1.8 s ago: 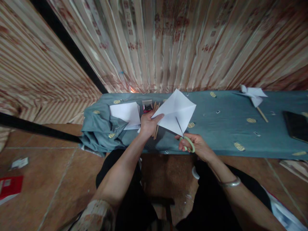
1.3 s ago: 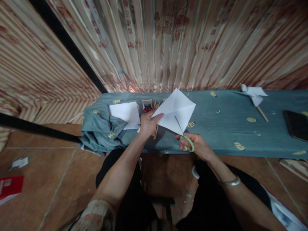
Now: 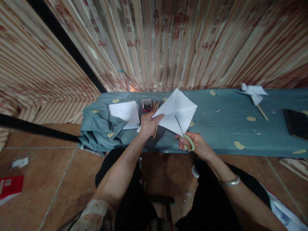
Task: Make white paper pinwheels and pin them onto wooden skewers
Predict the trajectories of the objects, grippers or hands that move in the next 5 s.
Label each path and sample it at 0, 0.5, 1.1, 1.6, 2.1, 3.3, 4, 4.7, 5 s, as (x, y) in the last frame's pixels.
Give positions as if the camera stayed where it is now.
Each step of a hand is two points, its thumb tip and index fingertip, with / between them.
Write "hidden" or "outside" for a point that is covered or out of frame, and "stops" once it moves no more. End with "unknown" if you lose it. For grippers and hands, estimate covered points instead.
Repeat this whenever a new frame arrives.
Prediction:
creased white paper square: (176, 111) (173, 110) (177, 128) (185, 117) (179, 107) (171, 101) stops
green-handled scissors: (184, 137) (183, 138) (212, 124) (208, 120) (192, 117) (178, 136) stops
left hand: (165, 115)/(163, 116) (162, 113)/(161, 113) (167, 127)/(164, 127) (160, 109)/(165, 110) (187, 121)/(180, 115) (172, 111)/(168, 108) stops
right hand: (178, 139)/(177, 140) (180, 140)/(176, 142) (199, 130)/(202, 122) (194, 124)/(200, 120) (184, 118)/(190, 114) (173, 138)/(170, 140) stops

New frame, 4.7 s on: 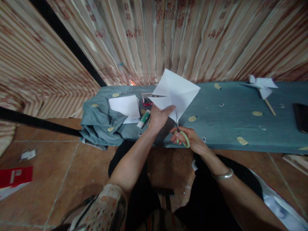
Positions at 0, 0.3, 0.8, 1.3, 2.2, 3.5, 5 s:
creased white paper square: (174, 95) (174, 95) (172, 94) (172, 94) (173, 96) (178, 99) (180, 101)
left hand: (175, 106)/(170, 103) (175, 106)/(170, 104) (174, 105)/(169, 102) (173, 105)/(169, 102) (171, 109)/(170, 107) (175, 112)/(174, 111) (178, 114)/(176, 113)

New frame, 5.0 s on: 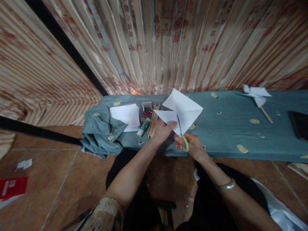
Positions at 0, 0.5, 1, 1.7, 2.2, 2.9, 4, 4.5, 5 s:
creased white paper square: (179, 110) (178, 110) (172, 108) (189, 129) (189, 118) (170, 112) (169, 105) stops
green-handled scissors: (182, 135) (182, 135) (184, 139) (217, 126) (211, 124) (191, 131) (179, 137) stops
left hand: (177, 123)/(175, 121) (177, 123)/(175, 122) (170, 119)/(169, 117) (176, 136)/(177, 134) (173, 120)/(175, 119) (163, 113)/(163, 112) (160, 108)/(161, 106) stops
right hand: (173, 138)/(176, 142) (173, 138)/(176, 143) (179, 143)/(176, 144) (208, 126)/(203, 126) (197, 125)/(198, 122) (184, 131)/(181, 133) (174, 140)/(170, 139) (173, 141)/(170, 141) (172, 142)/(171, 142)

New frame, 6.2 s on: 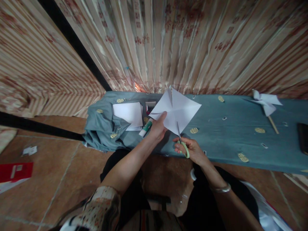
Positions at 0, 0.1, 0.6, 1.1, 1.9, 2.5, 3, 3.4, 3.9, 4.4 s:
creased white paper square: (174, 110) (174, 110) (176, 112) (176, 113) (178, 115) stops
left hand: (166, 112)/(166, 111) (166, 112)/(166, 111) (168, 114)/(167, 111) (169, 115)/(167, 111) stops

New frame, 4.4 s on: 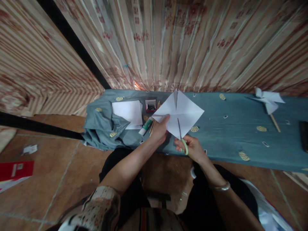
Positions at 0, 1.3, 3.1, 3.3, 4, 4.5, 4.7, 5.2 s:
creased white paper square: (178, 114) (186, 133) (180, 119) (175, 114) (173, 109) stops
green-handled scissors: (181, 138) (212, 132) (203, 129) (198, 133) (188, 142) stops
left hand: (170, 115)/(169, 114) (179, 129)/(176, 125) unknown
right hand: (173, 143)/(176, 144) (198, 137)/(200, 131) (189, 132)/(193, 127) (187, 134)/(187, 132) (183, 148)/(182, 148) stops

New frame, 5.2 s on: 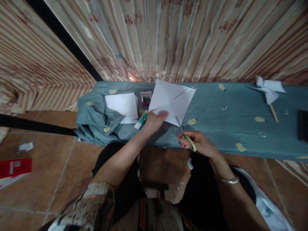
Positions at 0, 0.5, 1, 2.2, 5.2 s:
creased white paper square: (170, 102) (170, 102) (170, 102) (172, 104) (176, 111)
left hand: (168, 112)/(166, 110) (168, 112)/(165, 110) (166, 113)/(165, 109) (168, 115)/(165, 110) (173, 121)/(170, 114)

